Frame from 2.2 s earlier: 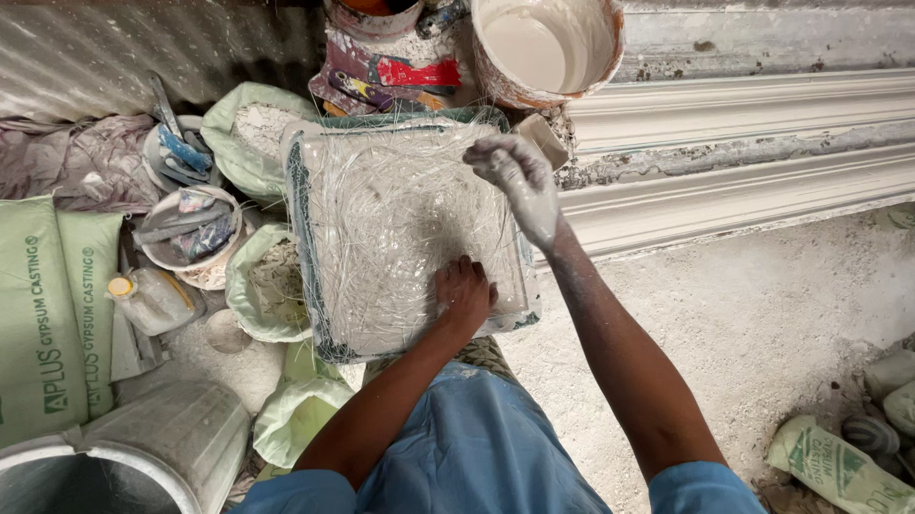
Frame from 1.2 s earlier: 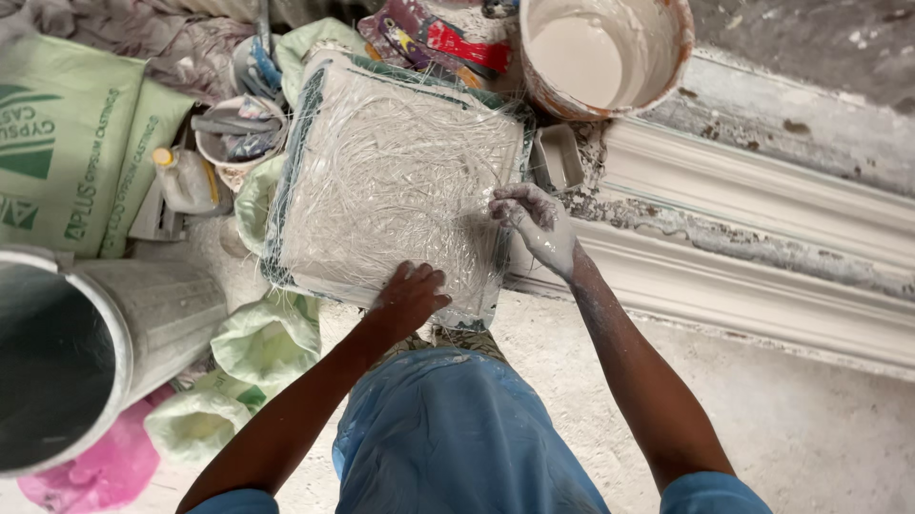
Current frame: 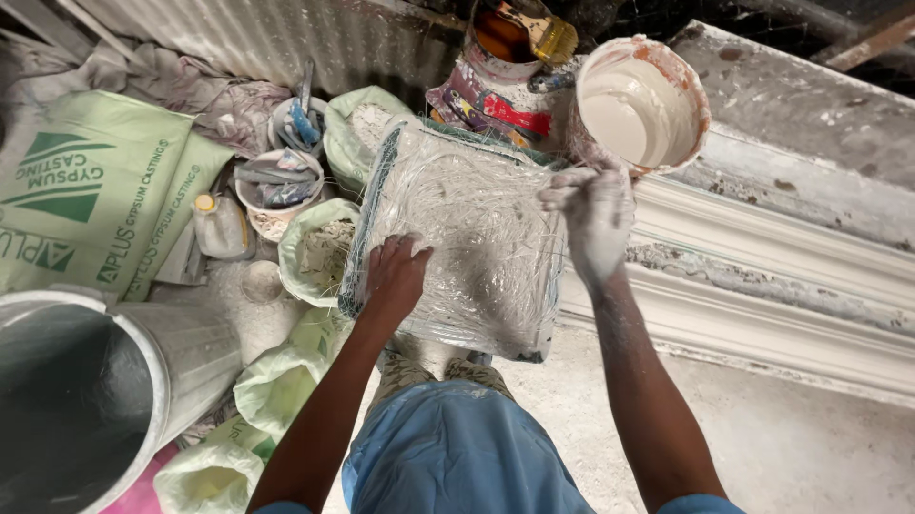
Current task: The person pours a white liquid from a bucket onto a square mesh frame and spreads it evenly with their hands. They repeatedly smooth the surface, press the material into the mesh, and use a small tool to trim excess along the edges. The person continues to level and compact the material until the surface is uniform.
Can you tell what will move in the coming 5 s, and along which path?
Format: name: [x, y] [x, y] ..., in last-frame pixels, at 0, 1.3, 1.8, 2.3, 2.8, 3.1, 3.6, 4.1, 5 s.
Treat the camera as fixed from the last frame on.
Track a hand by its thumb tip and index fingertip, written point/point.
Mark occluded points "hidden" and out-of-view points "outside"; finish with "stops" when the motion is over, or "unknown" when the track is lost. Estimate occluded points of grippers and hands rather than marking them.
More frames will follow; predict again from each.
bunch of white fiber strands: hidden hidden hidden [529, 162] [535, 152] [545, 161] [577, 160] [571, 127] [484, 178]
left hand: [422, 265]/[428, 252] [416, 162]/[414, 151] [412, 205]/[410, 187] [378, 215]/[376, 195] [434, 182]/[421, 132] [462, 169]/[460, 124] [522, 167]/[528, 155] [500, 146]/[493, 129] [366, 288]/[364, 274]
right hand: [607, 178]/[583, 158] [512, 258]/[510, 245] [530, 178]/[529, 160] [539, 176]/[540, 170] [561, 161]/[559, 147] [587, 177]/[588, 165] [653, 154]/[648, 152] [672, 144]/[662, 145] [469, 192]/[469, 171]

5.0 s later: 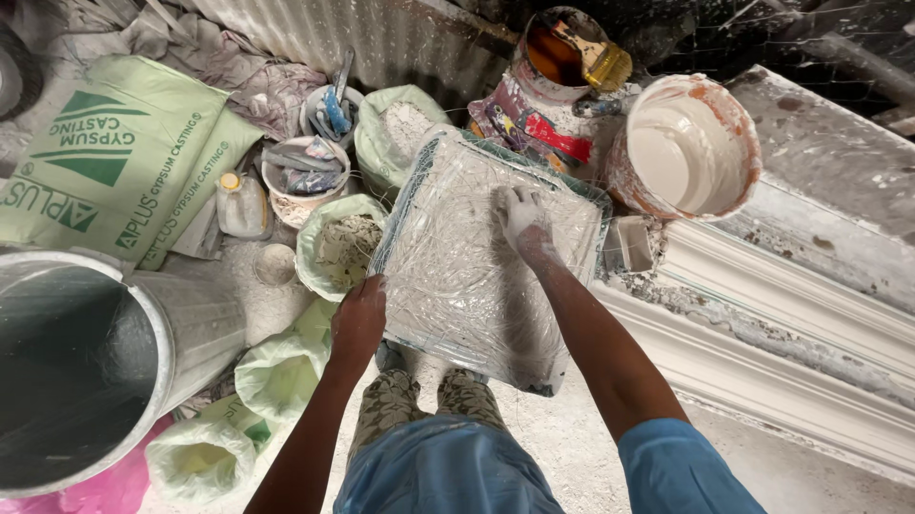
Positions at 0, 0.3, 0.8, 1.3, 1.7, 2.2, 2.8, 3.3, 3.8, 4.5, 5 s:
small rectangular plastic scoop: [629, 244] [629, 244] [629, 244] [629, 244] [629, 244] [629, 244] [629, 244] [629, 244] [629, 244] [606, 240] [630, 257]
left hand: [382, 293]/[381, 279] [383, 300]/[381, 286] [379, 296]/[377, 282] [372, 313]/[377, 294] [385, 314]/[379, 290] [375, 283]/[370, 253] [422, 275]/[418, 251] [452, 308]/[440, 289] [477, 299]/[449, 284] [607, 264]/[561, 263] [605, 267]/[571, 252]
right hand: [497, 208]/[499, 187] [495, 189]/[503, 184] [533, 188]/[520, 183] [431, 297]/[435, 249] [443, 256]/[443, 217] [535, 215]/[541, 197] [516, 241]/[510, 223] [520, 262]/[509, 248] [515, 263]/[502, 251] [736, 285]/[728, 276] [709, 278]/[702, 270]

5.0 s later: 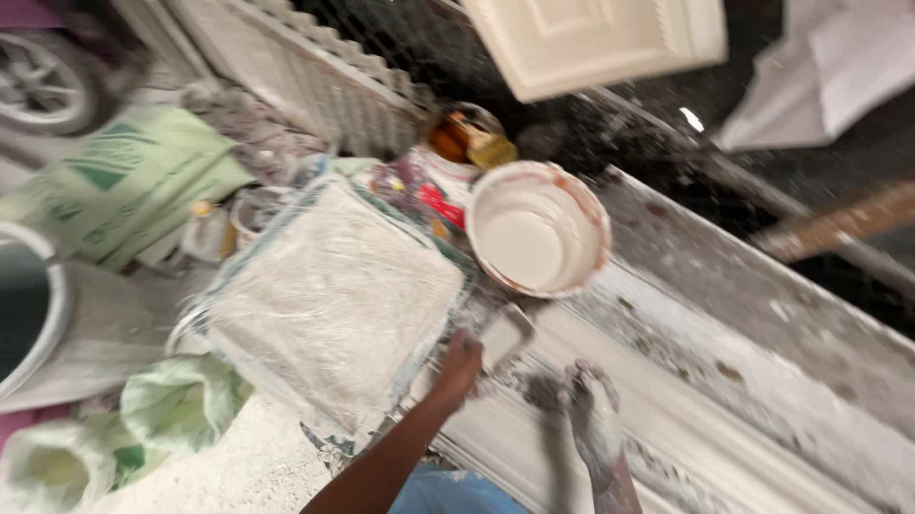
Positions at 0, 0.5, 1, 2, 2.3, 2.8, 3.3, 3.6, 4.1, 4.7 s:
small rectangular plastic scoop: [503, 334] [530, 293] [511, 238] [507, 243] [497, 246] [516, 261] [535, 249] [539, 222] [367, 245] [209, 294]
left hand: [483, 342]/[464, 324] [496, 296]/[493, 278] [485, 242]/[481, 232] [503, 251]/[517, 222] [504, 252]/[513, 230] [513, 275]/[498, 236] [517, 247]/[518, 244] [510, 222]/[516, 212] [332, 252]/[341, 242] [185, 312]/[200, 299]
right hand: [590, 377]/[586, 367] [602, 327]/[597, 317] [576, 293]/[569, 284] [614, 302]/[607, 291] [612, 312]/[607, 300] [602, 321]/[599, 311] [611, 317]/[602, 306] [597, 303]/[591, 293] [481, 307]/[471, 300] [369, 343]/[363, 333]

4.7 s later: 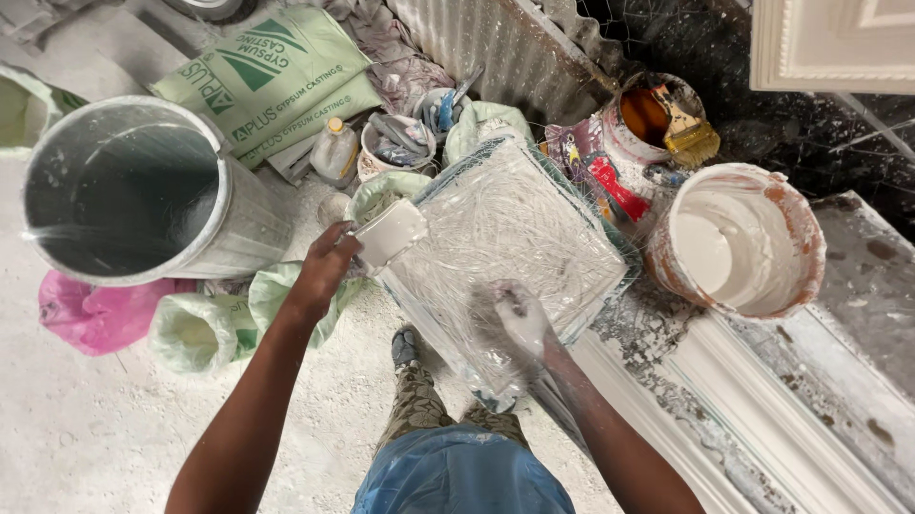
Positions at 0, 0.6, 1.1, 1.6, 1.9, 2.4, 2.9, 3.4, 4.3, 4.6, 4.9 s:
small rectangular plastic scoop: [390, 233] [370, 239] [399, 211] [463, 162] [499, 152] [560, 212] [566, 252] [500, 296] [458, 208] [505, 204] [535, 204]
left hand: [358, 241]/[365, 230] [344, 246]/[346, 233] [372, 212]/[374, 196] [442, 155]/[438, 138] [485, 143]/[481, 122] [542, 207]/[544, 179] [548, 254]/[556, 225] [472, 322]/[482, 293] [445, 248]/[453, 214] [505, 240]/[511, 205] [528, 236]/[535, 199]
right hand: [498, 305]/[493, 294] [449, 304]/[455, 273] [460, 309]/[469, 278] [496, 325]/[505, 291] [514, 335]/[529, 306] [517, 342]/[532, 314] [515, 350]/[525, 322] [521, 357]/[525, 335] [520, 343]/[520, 327] [526, 343]/[526, 320] [527, 345]/[529, 324]

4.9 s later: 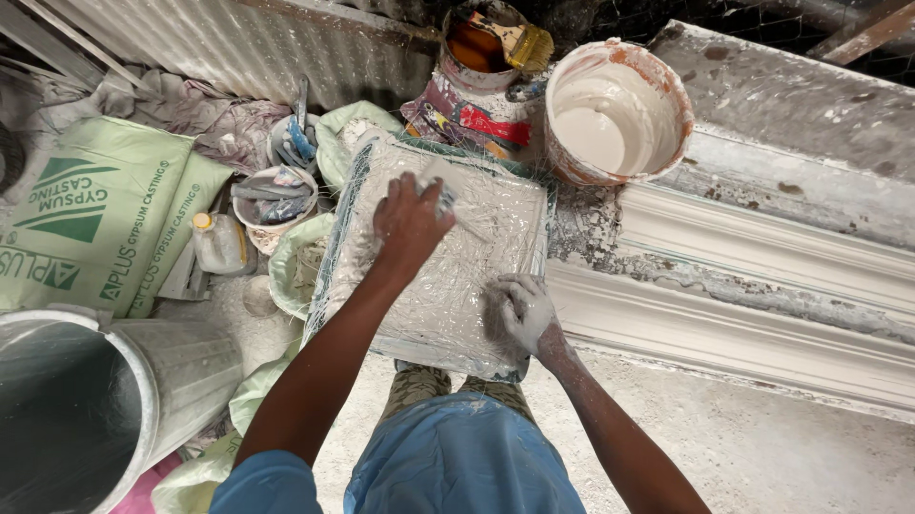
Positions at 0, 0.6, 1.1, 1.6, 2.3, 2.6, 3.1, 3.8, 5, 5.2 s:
small rectangular plastic scoop: [437, 187] [400, 242] [419, 252] [495, 208] [580, 210] [575, 212] [582, 215] stops
left hand: [450, 216]/[434, 180] [406, 274]/[394, 236] [420, 291]/[408, 255] [469, 226]/[465, 212] [575, 225]/[549, 227] [567, 227]/[544, 223] [564, 255]/[542, 233] [361, 360]/[362, 357] [328, 314]/[332, 298] [332, 315]/[336, 299]
right hand: [508, 305]/[499, 286] [508, 306]/[502, 287] [518, 302]/[508, 285] [569, 311]/[559, 302] [647, 333]/[638, 322] [638, 307]/[627, 299] [620, 286]/[612, 276] [418, 288]/[406, 246] [381, 306]/[383, 260] [390, 271]/[397, 229]

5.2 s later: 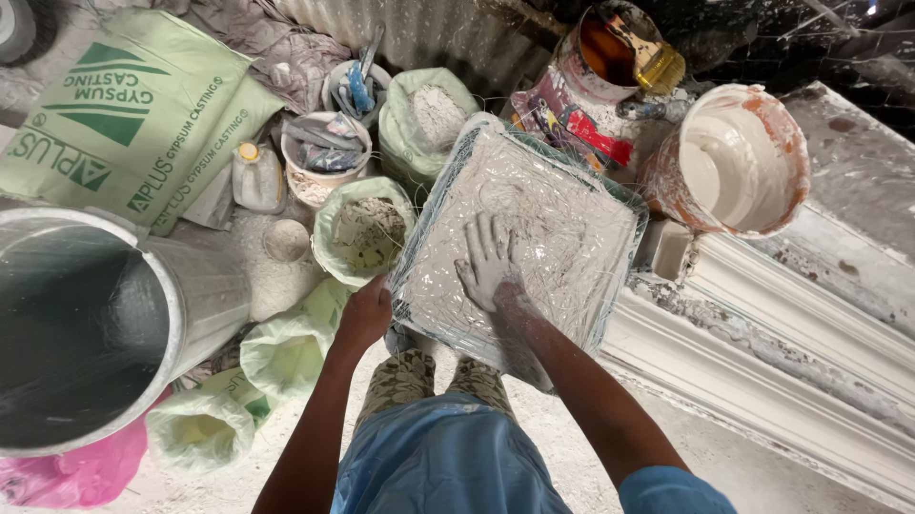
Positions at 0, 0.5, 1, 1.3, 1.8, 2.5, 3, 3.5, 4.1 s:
left hand: [385, 288]/[388, 271] [384, 294]/[385, 276] [380, 297]/[385, 279] [381, 296]/[386, 281] [379, 299]/[385, 283] [377, 299]/[383, 283] [371, 299]/[376, 284] [366, 296]/[371, 281] [363, 292]/[367, 277]
right hand: [453, 258]/[468, 216] [443, 251]/[464, 212] [494, 212]/[521, 186] [488, 218]/[513, 190] [476, 204]/[501, 173] [474, 192]/[493, 159] [533, 235]/[559, 202] [501, 229]/[509, 193] [531, 233]/[566, 206]

